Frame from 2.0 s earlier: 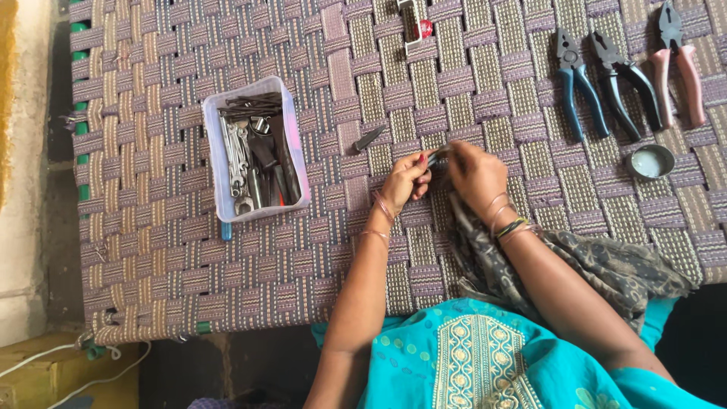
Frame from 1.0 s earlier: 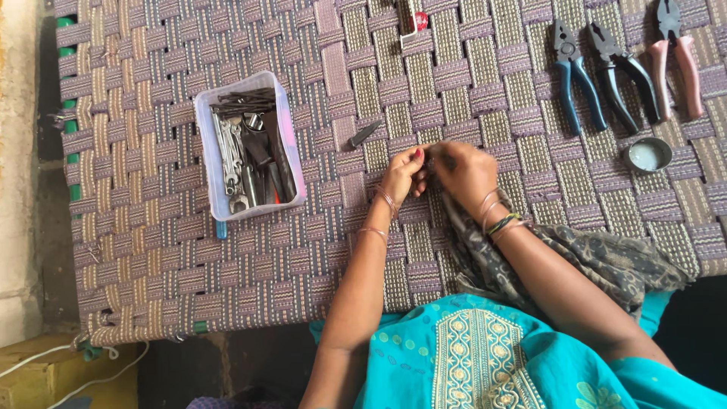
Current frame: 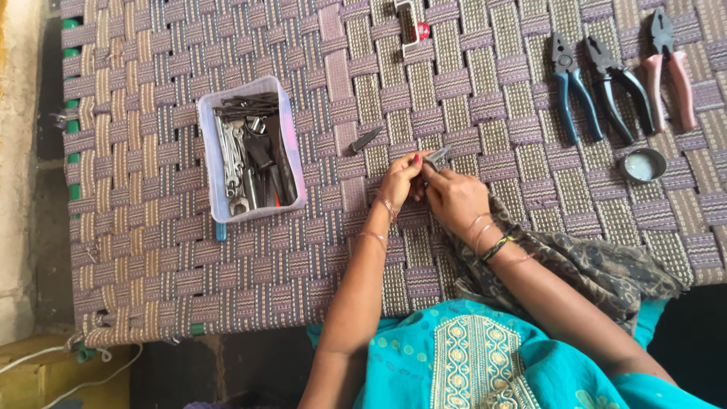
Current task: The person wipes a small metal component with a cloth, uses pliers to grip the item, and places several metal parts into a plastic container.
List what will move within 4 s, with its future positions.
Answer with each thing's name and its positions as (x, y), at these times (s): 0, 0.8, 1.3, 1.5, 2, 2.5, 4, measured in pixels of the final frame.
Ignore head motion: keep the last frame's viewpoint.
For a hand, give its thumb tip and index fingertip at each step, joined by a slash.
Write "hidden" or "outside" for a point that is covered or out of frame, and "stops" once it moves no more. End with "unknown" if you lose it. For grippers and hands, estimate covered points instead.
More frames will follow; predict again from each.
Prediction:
dark metal chisel bit: (434, 157) (433, 155) (303, 164) (247, 176) (257, 183) hidden (256, 182)
dark pointed metal bit: (365, 140) (365, 140) (365, 140) (365, 140) (365, 140) (365, 140) (469, 156)
dark patterned cloth: (566, 261) (558, 261) (506, 254) (504, 255) (501, 252) (502, 254) hidden
left hand: (420, 156)/(434, 153) (432, 163)/(434, 155) (313, 178)/(305, 165) (263, 192)/(237, 174) (268, 202)/(253, 186) (259, 167)/(260, 162) (473, 169)/(463, 157)
right hand: (434, 182)/(426, 165) (441, 165)/(444, 147) (449, 157)/(450, 138) (451, 157)/(451, 140) (448, 154)/(450, 137) (457, 144)/(463, 126) unknown

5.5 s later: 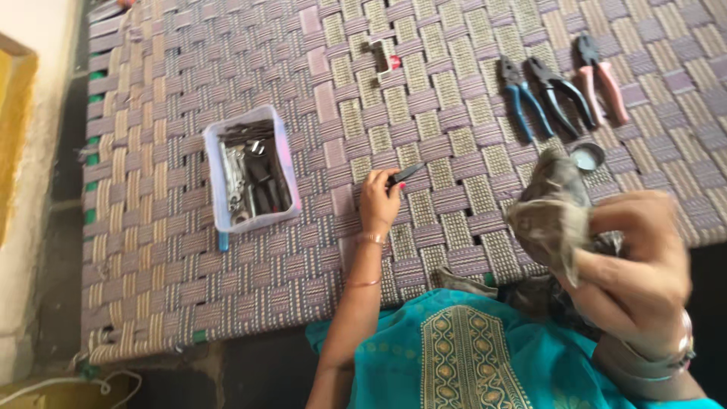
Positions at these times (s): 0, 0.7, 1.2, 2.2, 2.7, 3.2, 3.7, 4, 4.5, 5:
dark patterned cloth: (557, 239) (549, 239) (532, 228) stops
right hand: (566, 255)/(564, 225) (473, 140)/(465, 128) (418, 181)/(411, 170) (424, 174)/(419, 165) (421, 176)/(418, 171) (418, 183)/(413, 176) (417, 178)/(414, 170) (418, 174)/(417, 169) (421, 171)/(423, 168) (414, 184)/(415, 176)

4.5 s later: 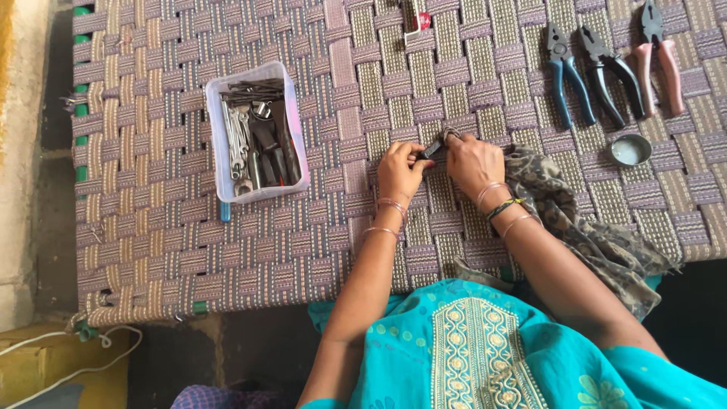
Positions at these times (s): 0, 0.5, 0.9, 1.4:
right hand: (447, 150)/(448, 147) (438, 164)/(439, 155) (439, 158)/(447, 151) (440, 149)/(451, 144)

